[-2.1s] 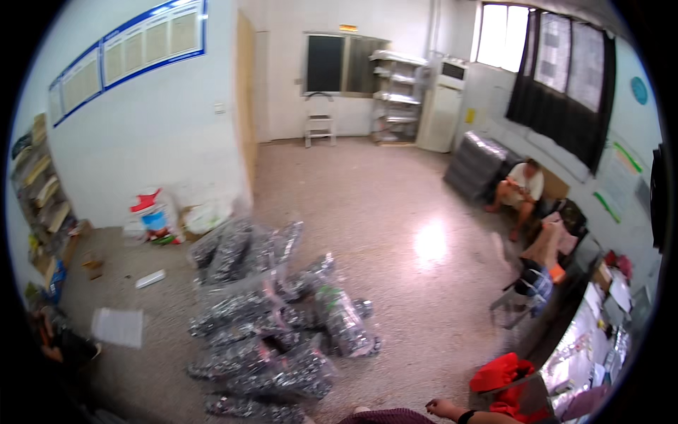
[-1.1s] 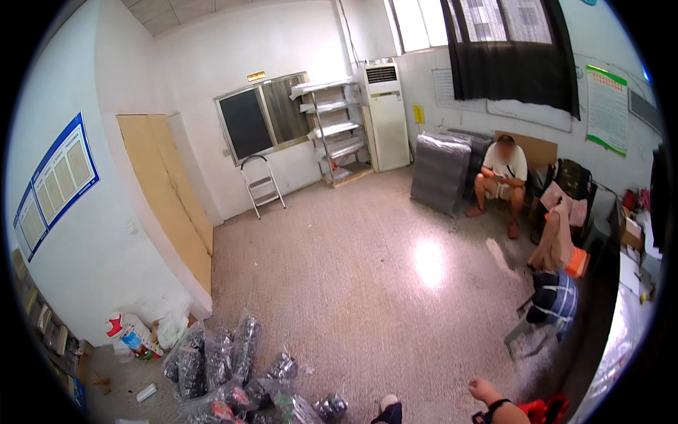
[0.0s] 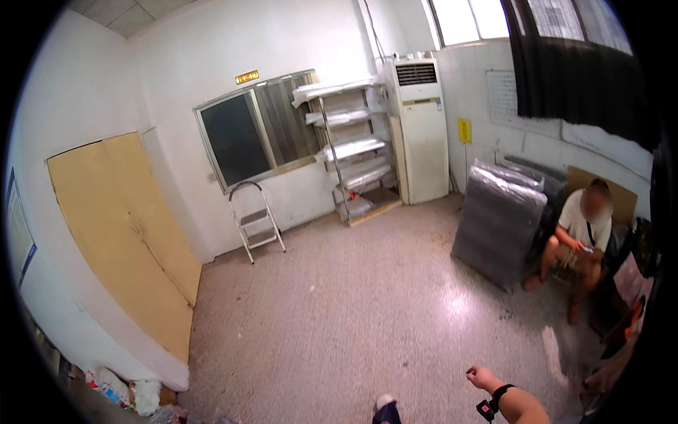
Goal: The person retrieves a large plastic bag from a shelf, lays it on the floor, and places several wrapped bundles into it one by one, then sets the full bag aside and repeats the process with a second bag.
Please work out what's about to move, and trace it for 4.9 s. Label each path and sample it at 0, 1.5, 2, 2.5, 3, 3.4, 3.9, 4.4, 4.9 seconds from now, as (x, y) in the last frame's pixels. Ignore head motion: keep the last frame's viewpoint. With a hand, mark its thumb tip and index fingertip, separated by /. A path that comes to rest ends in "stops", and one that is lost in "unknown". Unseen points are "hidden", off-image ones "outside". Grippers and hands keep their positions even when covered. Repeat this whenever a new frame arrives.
stack of clear plastic bags: hidden (315, 94) (307, 98) (310, 92) (316, 140) (280, 175) (281, 214) outside outside
green tie string: hidden hidden hidden hidden (324, 129) (310, 188) (307, 238) (329, 360) outside
left hand: outside (293, 224)/(293, 225) (293, 211)/(293, 211) (300, 185)/(302, 185) (325, 139)/(331, 141) (330, 198)/(328, 209) (321, 236)/(319, 250) (321, 264)/(330, 268) (304, 289)/(305, 293)
right hand: (469, 378)/(470, 377) (340, 138)/(340, 137) (307, 105)/(305, 102) (306, 92)/(304, 92) (293, 151)/(293, 150) (259, 179)/(259, 178) (247, 228)/(245, 231) (268, 275)/(265, 278) (249, 314)/(247, 312)

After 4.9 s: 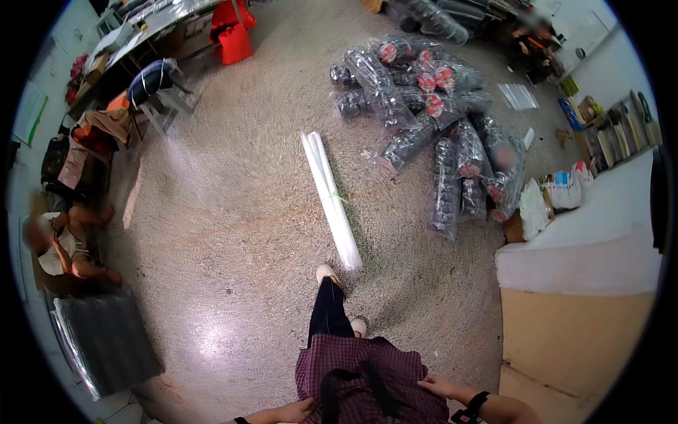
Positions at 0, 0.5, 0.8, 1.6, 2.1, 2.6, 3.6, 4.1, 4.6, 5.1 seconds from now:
stack of clear plastic bags: (332, 200) (332, 200) (332, 200) (336, 207) (333, 200) (336, 206) (332, 204) (318, 222) stops
green tie string: (337, 196) (337, 196) (337, 196) (333, 198) (334, 232) (334, 232) hidden hidden hidden hidden
left hand: (315, 408)/(317, 403) (373, 361)/(372, 362) (378, 256)/(370, 247) (366, 241)/(342, 240) (348, 228)/(334, 225) (338, 228)/(338, 228) (336, 235)/(332, 235) (309, 277)/(307, 277) (319, 268)/(321, 271) (314, 270)/(311, 272)
right hand: (418, 384)/(422, 387) (466, 321)/(469, 330) (405, 212)/(403, 211) (340, 201)/(342, 204) (359, 223)/(355, 220) (354, 211)/(358, 210) (366, 219)/(363, 214) (355, 215)/(353, 212) (318, 237)/(320, 223) (315, 225)/(318, 219)

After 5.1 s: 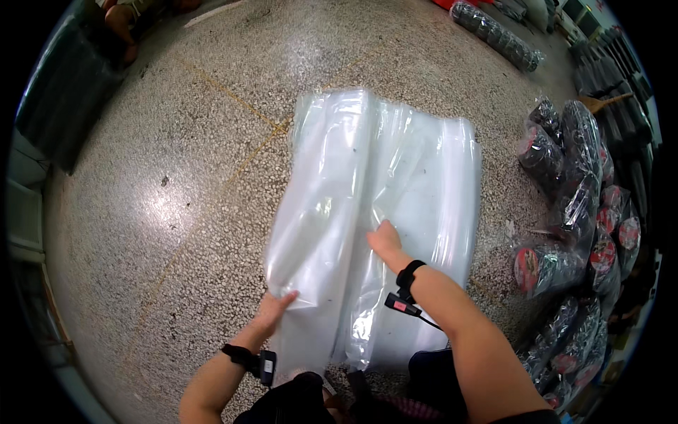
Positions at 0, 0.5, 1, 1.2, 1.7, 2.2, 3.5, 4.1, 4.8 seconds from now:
stack of clear plastic bags: (373, 225) (397, 204) (419, 249) (472, 268) stops
large clear plastic bag: hidden hidden (383, 248) (390, 254) (402, 254) (445, 250) (441, 249) (506, 278) (507, 280)
wrapped bundle of dark rolls: (550, 269) (550, 269) (550, 269) (550, 269) (550, 269) (550, 269) (481, 278) (483, 271) (439, 232)
left hand: (294, 292)/(287, 285) (213, 127)/(217, 92) (443, 332)/(444, 312) (450, 338)/(451, 319) (430, 336)/(423, 337) (411, 263)/(402, 286) (399, 283)/(402, 278) (494, 332)/(499, 314) (519, 361)/(526, 322)
right hand: (372, 230)/(384, 228) (498, 292)/(497, 283) (483, 308)/(482, 310) (479, 305)/(477, 306) (478, 326)/(477, 326) (453, 324)/(454, 326) (511, 271)/(518, 245) (497, 295)/(510, 264) (510, 231)/(500, 245)

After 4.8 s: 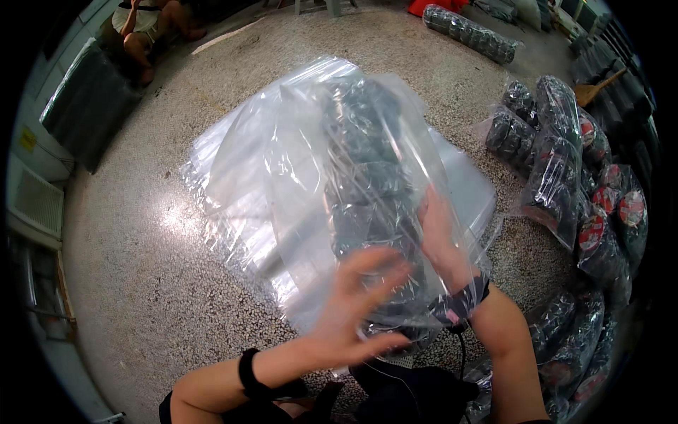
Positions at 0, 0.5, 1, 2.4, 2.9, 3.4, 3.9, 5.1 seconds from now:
large clear plastic bag: (344, 196) (383, 182) (344, 191) (392, 227) (396, 229) (415, 230) (381, 244) (360, 200)
wrapped bundle of dark rolls: (371, 201) (358, 211) (345, 209) (418, 209) (408, 210) (404, 161) (392, 189) (272, 102)
wrapped bundle of dark rolls: (546, 329) (546, 329) (546, 329) (546, 329) (546, 329) (546, 329) (546, 329) (505, 347)
left hand: (405, 325)/(404, 266) (295, 232)/(303, 237) (432, 258)/(395, 158) (311, 361)/(306, 366) (306, 351)/(303, 336) (349, 343)/(350, 344) (320, 372)/(323, 368) (373, 289)/(373, 287)
right hand: (430, 185)/(421, 202) (412, 160)/(397, 176) (336, 223)/(345, 183) (469, 144)/(472, 143) (442, 194)/(459, 183) (358, 215)/(404, 174) (423, 196)/(404, 205) (528, 348)/(521, 356)

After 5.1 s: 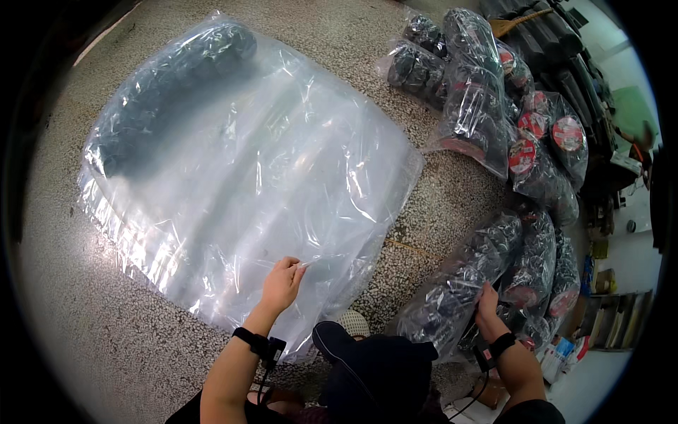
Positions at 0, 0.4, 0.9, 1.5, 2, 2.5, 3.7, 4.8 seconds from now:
large clear plastic bag: (260, 175) (242, 191) (225, 198) (232, 177) (250, 160) (247, 155) (246, 163) (257, 173)
wrapped bundle of dark rolls: (462, 286) (378, 212) (259, 184) (164, 129) (197, 102) stops
wrapped bundle of dark rolls: (474, 90) (474, 90) (474, 90) (474, 90) (474, 90) (401, 113) (263, 155) (222, 143)
wrapped bundle of dark rolls: (531, 260) (531, 260) (531, 260) (531, 260) (531, 260) (531, 260) (531, 260) (459, 245)
left hand: (301, 268)/(302, 264) (250, 220)/(273, 210) (333, 337)/(348, 307) (251, 324)/(251, 322) (331, 272)/(309, 239) (269, 231)/(291, 232) (218, 270)/(214, 272) (302, 241)/(311, 236)
right hand: (487, 282)/(481, 291) (423, 229)/(436, 214) (316, 144)/(307, 153) (177, 205)/(201, 139) (391, 207)/(387, 193) (376, 249)/(365, 238) (275, 265)/(284, 196) (462, 256)/(460, 259)

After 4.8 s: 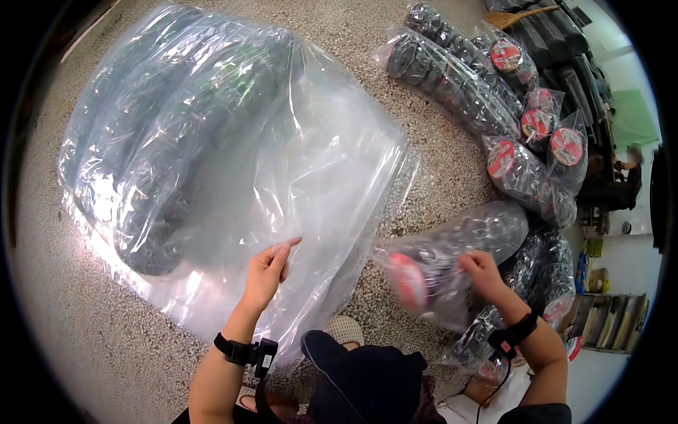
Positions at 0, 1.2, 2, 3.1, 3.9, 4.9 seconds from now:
large clear plastic bag: (238, 175) (226, 180) (179, 195) (156, 200) hidden outside
wrapped bundle of dark rolls: (117, 90) (117, 90) (109, 90) (69, 124) hidden hidden
wrapped bundle of dark rolls: (154, 111) (154, 111) (131, 131) (97, 148) hidden hidden
wrapped bundle of dark rolls: (193, 148) (193, 148) (163, 188) (145, 185) hidden hidden
wrapped bundle of dark rolls: (458, 258) (281, 179) (209, 257) (185, 250) hidden hidden
left hand: (288, 250)/(298, 243) (243, 313)/(236, 322) (340, 237)/(341, 230) (188, 343)/(186, 336) unknown
right hand: (459, 265)/(457, 267) (296, 281)/(322, 224) (314, 266)/(342, 227) (317, 192)/(316, 193) unknown

